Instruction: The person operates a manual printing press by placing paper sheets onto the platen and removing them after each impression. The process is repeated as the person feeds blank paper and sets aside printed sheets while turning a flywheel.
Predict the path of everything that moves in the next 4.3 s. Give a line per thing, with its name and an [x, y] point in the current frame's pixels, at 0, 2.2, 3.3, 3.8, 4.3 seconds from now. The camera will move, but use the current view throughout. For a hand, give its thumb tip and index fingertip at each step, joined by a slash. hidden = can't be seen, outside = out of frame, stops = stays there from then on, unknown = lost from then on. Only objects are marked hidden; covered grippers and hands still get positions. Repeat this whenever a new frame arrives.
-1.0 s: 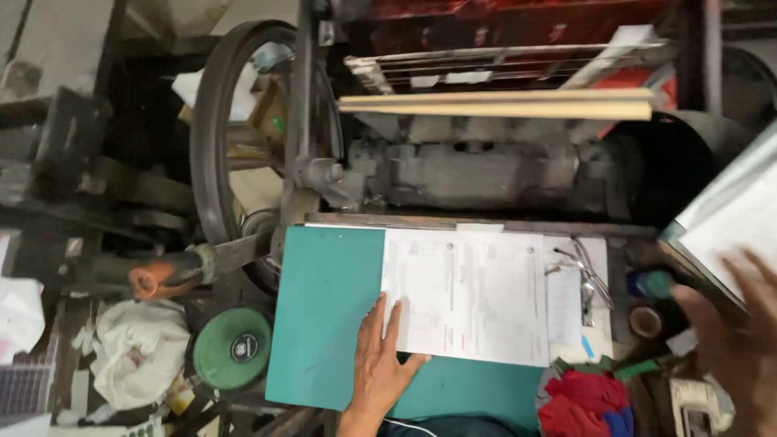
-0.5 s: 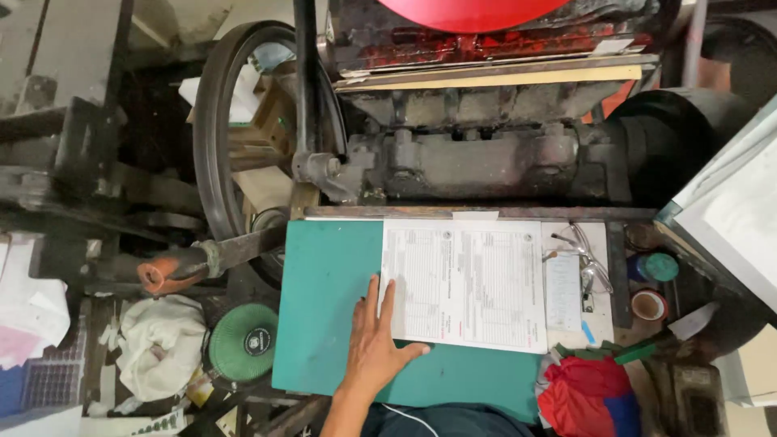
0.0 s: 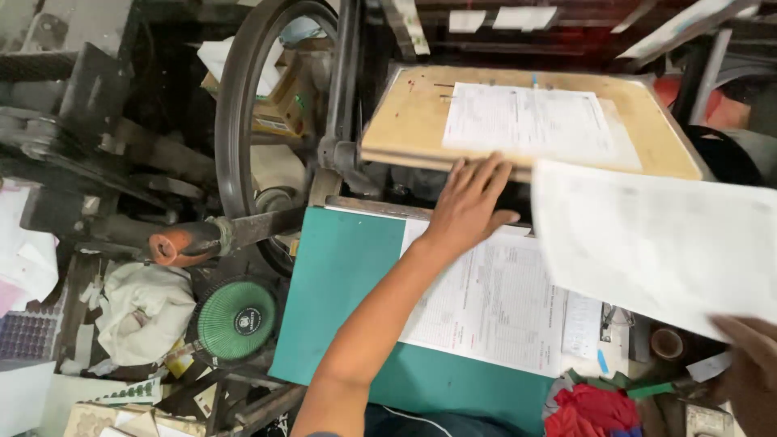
white printed form sheet: [662, 246] [520, 133] [469, 295] [479, 296] [479, 296]
white printed form sheet: hidden [675, 229] hidden hidden [518, 133]
white printed form sheet: hidden hidden outside outside [686, 240]
left hand: [509, 216]/[501, 168] [505, 212]/[491, 162] [422, 355]/[393, 296] [422, 348]/[395, 286] [499, 219]/[486, 170]
right hand: [720, 300]/[707, 296] [724, 291]/[711, 283] [653, 314]/[667, 293] unknown

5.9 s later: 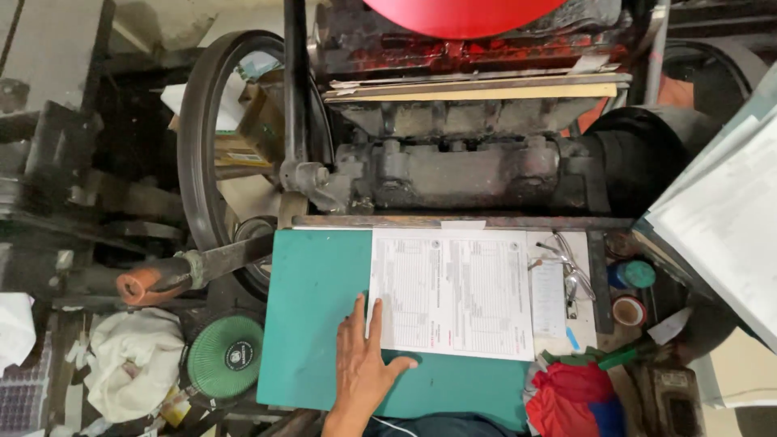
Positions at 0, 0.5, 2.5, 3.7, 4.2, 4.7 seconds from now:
white printed form sheet: hidden [452, 131] [463, 291] hidden hidden hidden
white printed form sheet: [726, 225] [610, 183] [465, 128] [454, 290] stops
white printed form sheet: hidden hidden [600, 194] hidden hidden [460, 132]
white printed form sheet: hidden hidden hidden [712, 230] [712, 230] [607, 173]
left hand: [409, 356]/[375, 300] [465, 204]/[443, 156] [476, 201]/[453, 148] [399, 346]/[367, 305] [380, 339]/[375, 314] [461, 196]/[441, 158]

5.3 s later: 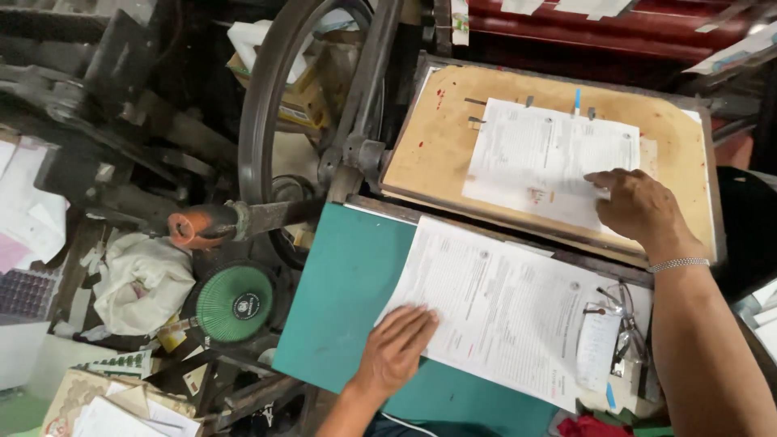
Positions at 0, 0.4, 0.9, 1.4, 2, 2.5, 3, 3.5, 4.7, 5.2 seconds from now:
white printed form sheet: [492, 303] [502, 319] [502, 319] [502, 319] hidden hidden hidden hidden hidden hidden
white printed form sheet: [555, 164] [559, 162] [566, 158] [574, 155] [496, 302] [508, 310] [508, 310] [508, 310] hidden hidden
white printed form sheet: hidden outside outside [709, 293] [560, 158] [563, 159] [568, 161] [573, 162] [493, 309] [505, 311]
white printed form sheet: hidden hidden hidden hidden hidden outside outside [731, 286] hidden hidden
left hand: [421, 332]/[433, 314] [434, 369]/[412, 308] [433, 362]/[415, 299] [537, 242]/[529, 191] [425, 338]/[435, 314] [433, 373]/[422, 306] [432, 331]/[425, 285] [537, 223]/[538, 173] [435, 373]/[419, 298] [439, 358]/[427, 289]
right hand: [606, 196]/[593, 176] [714, 330]/[732, 303] unknown

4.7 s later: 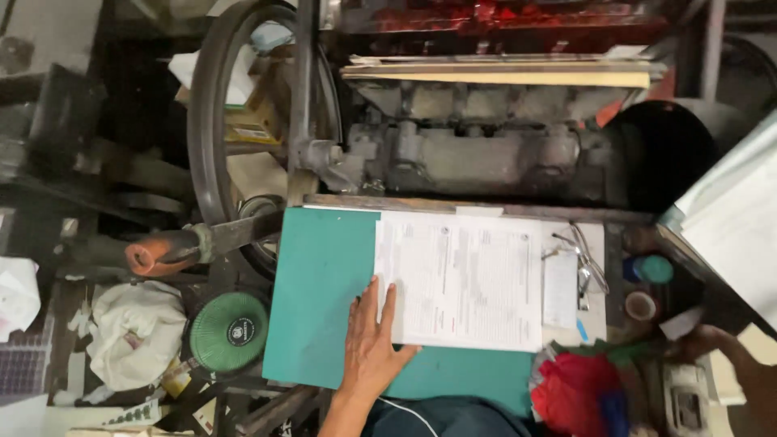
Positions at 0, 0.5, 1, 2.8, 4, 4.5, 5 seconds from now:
white printed form sheet: hidden hidden [494, 121] [466, 290] hidden hidden hidden
white printed form sheet: [734, 225] [734, 225] [679, 196] [494, 118] [462, 277] stops
white printed form sheet: hidden hidden hidden [686, 233] hidden hidden [483, 115]
white printed form sheet: hidden hidden hidden hidden [736, 211] [736, 211] [609, 177]
left hand: [420, 356]/[389, 287] [420, 340]/[395, 276] [495, 197]/[478, 146] [467, 234]/[453, 194] [422, 343]/[389, 289] [423, 333]/[391, 274] [488, 194]/[470, 145]

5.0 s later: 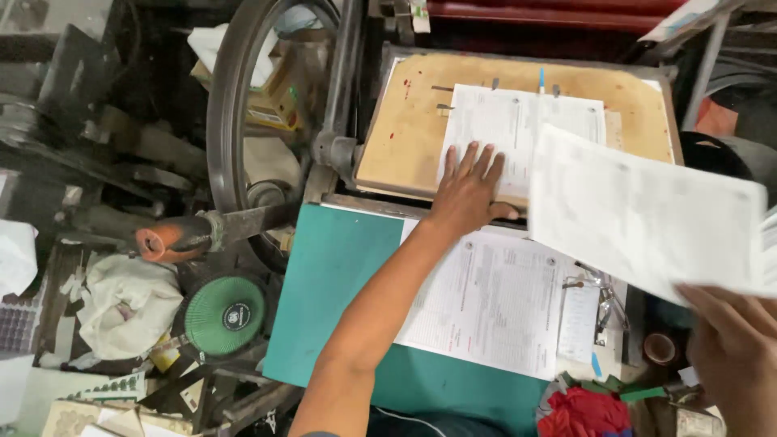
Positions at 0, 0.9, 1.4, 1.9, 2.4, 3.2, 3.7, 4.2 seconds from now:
white printed form sheet: [520, 136] [477, 310] [476, 319] [476, 319] [476, 319] hidden hidden hidden
white printed form sheet: [646, 218] hidden hidden [527, 147] [474, 230] [477, 299] stops
white printed form sheet: hidden [774, 269] [774, 269] [676, 259] [521, 136] hidden hidden [516, 134]
white printed form sheet: hidden hidden hidden hidden hidden [744, 286] [744, 286] [628, 213]
left hand: [510, 215]/[497, 162] [424, 367]/[398, 308] [423, 352]/[395, 300] [509, 241]/[499, 192] [421, 269]/[428, 251] [420, 350]/[398, 294] [423, 340]/[395, 279] [506, 212]/[491, 161]
right hand: [693, 304]/[688, 290] [649, 326]/[668, 279] unknown

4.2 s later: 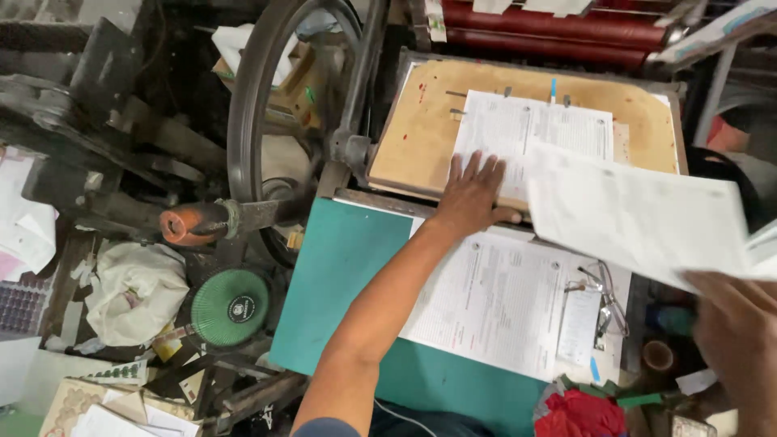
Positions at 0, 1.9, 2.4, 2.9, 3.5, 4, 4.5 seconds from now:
white printed form sheet: [528, 136] [472, 312] [472, 312] hidden hidden hidden hidden
white printed form sheet: [637, 218] [532, 140] [500, 215] [481, 297] [493, 306] stops
white printed form sheet: hidden [687, 283] [542, 140] [559, 117] [544, 127] [534, 134] [494, 247]
white printed form sheet: hidden hidden hidden outside outside [679, 250] [537, 134]
left hand: [515, 215]/[502, 163] [482, 248]/[475, 216] [448, 245]/[455, 229] [431, 358]/[407, 294] [432, 350]/[410, 283] [523, 217]/[514, 167] [430, 279]/[443, 264]
right hand: [693, 264]/[677, 255] [746, 365]/[739, 349] [606, 181]/[590, 179] [603, 276]/[622, 241] outside [721, 327]/[710, 304] [589, 176]/[574, 171]

